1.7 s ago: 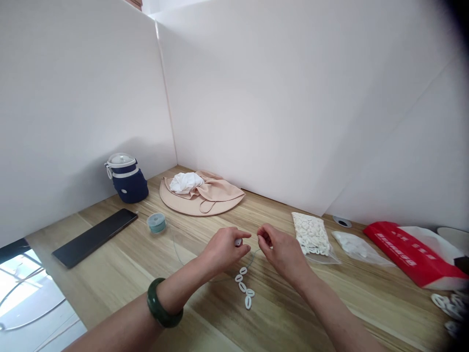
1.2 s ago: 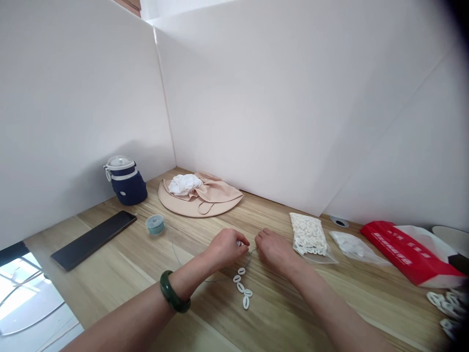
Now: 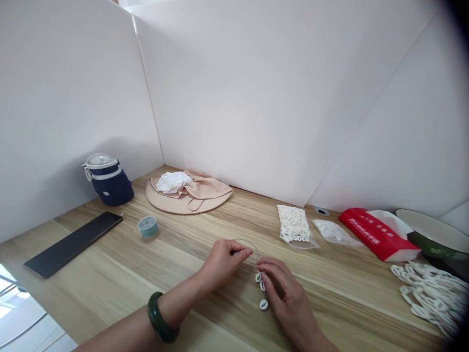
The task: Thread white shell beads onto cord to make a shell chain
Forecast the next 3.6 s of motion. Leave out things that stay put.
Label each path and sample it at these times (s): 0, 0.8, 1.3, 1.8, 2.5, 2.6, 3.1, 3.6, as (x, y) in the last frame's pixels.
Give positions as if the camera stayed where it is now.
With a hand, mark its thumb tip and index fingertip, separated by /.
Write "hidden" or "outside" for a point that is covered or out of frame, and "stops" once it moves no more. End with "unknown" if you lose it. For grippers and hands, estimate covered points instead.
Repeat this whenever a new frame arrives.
thin teal cord: (245, 242) (218, 229) (200, 258) (195, 259) (201, 258) stops
small cluster of white shell beads: (262, 287) (263, 271) (267, 274) (267, 274) (261, 270) (267, 276) stops
left hand: (253, 250)/(255, 258) (217, 243)/(217, 246) (264, 250)/(264, 263) (256, 224)/(250, 240) (259, 232)/(254, 238) (258, 233)/(253, 240) (251, 236)/(250, 239) (256, 245)/(259, 249)
right hand: (266, 278)/(258, 272) (260, 273)/(258, 263) outside (379, 342)/(372, 324) (256, 277)/(257, 268) (286, 286)/(285, 280) outside (372, 335)/(363, 315)

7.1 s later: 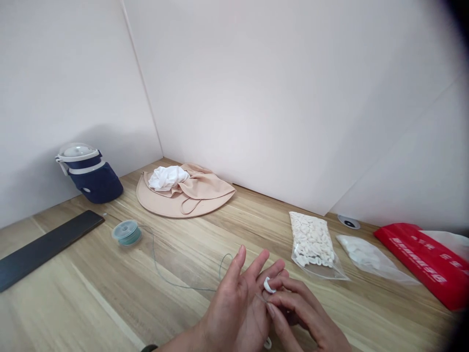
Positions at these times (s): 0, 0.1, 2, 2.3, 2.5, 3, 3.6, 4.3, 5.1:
white cowrie shell bead: (268, 286) (272, 284) (280, 279) (275, 268) (278, 272) (280, 278) (280, 283) (280, 290) (276, 295)
left hand: (241, 248)/(271, 251) (244, 248)/(279, 255) (284, 282)/(289, 275) (276, 271)/(280, 267) (279, 278)/(280, 274) (283, 283)/(278, 266) (284, 290)/(284, 268) (282, 286)/(287, 281) (273, 287)/(277, 292)

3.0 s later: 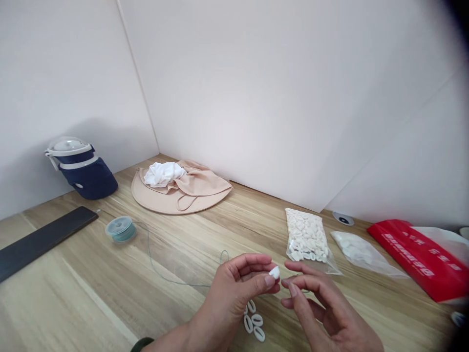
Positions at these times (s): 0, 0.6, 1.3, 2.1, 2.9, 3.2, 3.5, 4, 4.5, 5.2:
thin teal cord: (199, 286) (198, 285) (199, 285) (201, 285) (183, 324) (116, 288) (171, 338) (230, 271) (256, 284) (265, 283)
white cowrie shell bead: (274, 273) (274, 278) (274, 284) (269, 290) (196, 271) hidden hidden hidden hidden (189, 261)
left hand: (276, 278)/(272, 262) (277, 285)/(277, 263) (275, 281)/(281, 276) (266, 282)/(271, 287) (212, 203)/(213, 205) (256, 251)/(259, 260) (247, 249)/(254, 232) (209, 256)/(207, 262) (238, 279)/(245, 280) (258, 313)/(274, 307)
right hand: (292, 288)/(289, 292) (284, 286)/(279, 287) (278, 287)/(276, 295) (274, 287)/(274, 303) (281, 285)/(270, 283) (259, 284)/(247, 258) (249, 259)/(238, 266) (331, 261)/(322, 256) (328, 292)/(327, 287) (308, 310)/(305, 310)

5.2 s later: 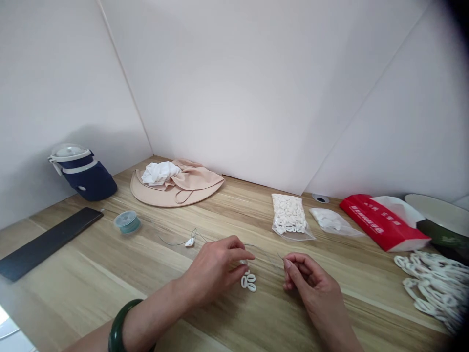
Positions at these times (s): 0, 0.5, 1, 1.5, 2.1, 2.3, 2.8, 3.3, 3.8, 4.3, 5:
thin teal cord: (253, 247) (221, 244) (216, 244) (219, 245) (226, 247) (226, 246) (226, 246) (220, 247) stops
left hand: (248, 267)/(260, 262) (273, 248)/(278, 254) (271, 258)/(274, 262) (270, 261)/(278, 258) (279, 264)/(283, 257) (283, 266)/(286, 256) (272, 254)/(277, 250) (272, 254)/(278, 249) (272, 255)/(278, 249) (274, 257)/(278, 249) (276, 261)/(280, 253)
right hand: (285, 261)/(285, 263) (288, 264)/(288, 266) (281, 270)/(279, 269) (284, 266)/(284, 269) (283, 267)/(281, 268) (281, 269)/(278, 267) (287, 269)/(285, 270) (289, 269)/(288, 272) (287, 270)/(287, 273) (285, 270)/(285, 272) (284, 268)/(281, 267)

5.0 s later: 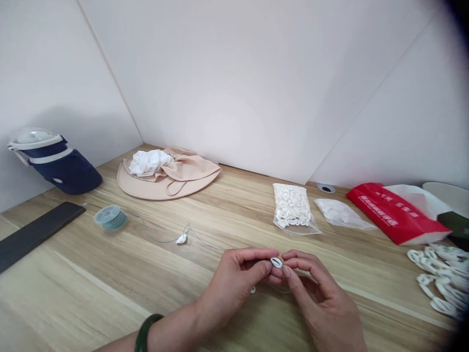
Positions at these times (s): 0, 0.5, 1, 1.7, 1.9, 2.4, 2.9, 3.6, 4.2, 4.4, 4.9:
white cowrie shell bead: (276, 262) (275, 268) (271, 265) (272, 281) (272, 286) hidden hidden (270, 257) stops
left hand: (278, 264)/(282, 253) (276, 265)/(284, 268) (273, 257)/(278, 263) (288, 282)/(288, 293) (294, 288)/(287, 302) (278, 263)/(274, 278) (275, 256)/(270, 270) (274, 258)/(274, 254) stops
right hand: (287, 270)/(284, 269) (283, 273)/(279, 274) (286, 270)/(279, 266) (323, 253)/(292, 249) (320, 259)/(286, 252) (288, 262)/(282, 259) (278, 273)/(277, 276) (292, 269)/(295, 276) (289, 269)/(289, 273) (289, 268)/(289, 272) (286, 270)/(288, 274)

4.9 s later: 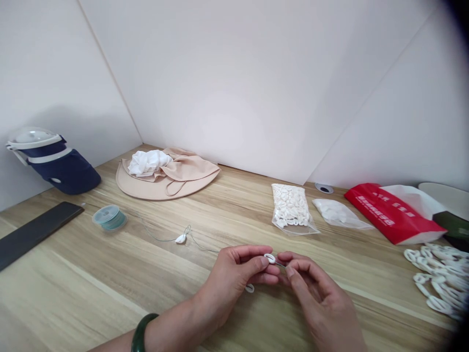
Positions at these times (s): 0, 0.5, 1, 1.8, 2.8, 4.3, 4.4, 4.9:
white cowrie shell bead: (270, 258) (270, 258) (271, 259) (270, 265) (276, 268) hidden hidden hidden
left hand: (273, 256)/(275, 251) (271, 256)/(274, 250) (274, 257)/(276, 252) (273, 257)/(278, 262) (266, 246)/(265, 257) (283, 267)/(279, 263) (285, 273)/(280, 264) (283, 271)/(278, 270)
right hand: (284, 269)/(286, 273) (289, 267)/(289, 272) (285, 269)/(286, 272) (276, 271)/(275, 272) (283, 268)/(284, 260) (278, 267)/(277, 273) (276, 271)/(274, 277) (274, 277)/(267, 281)

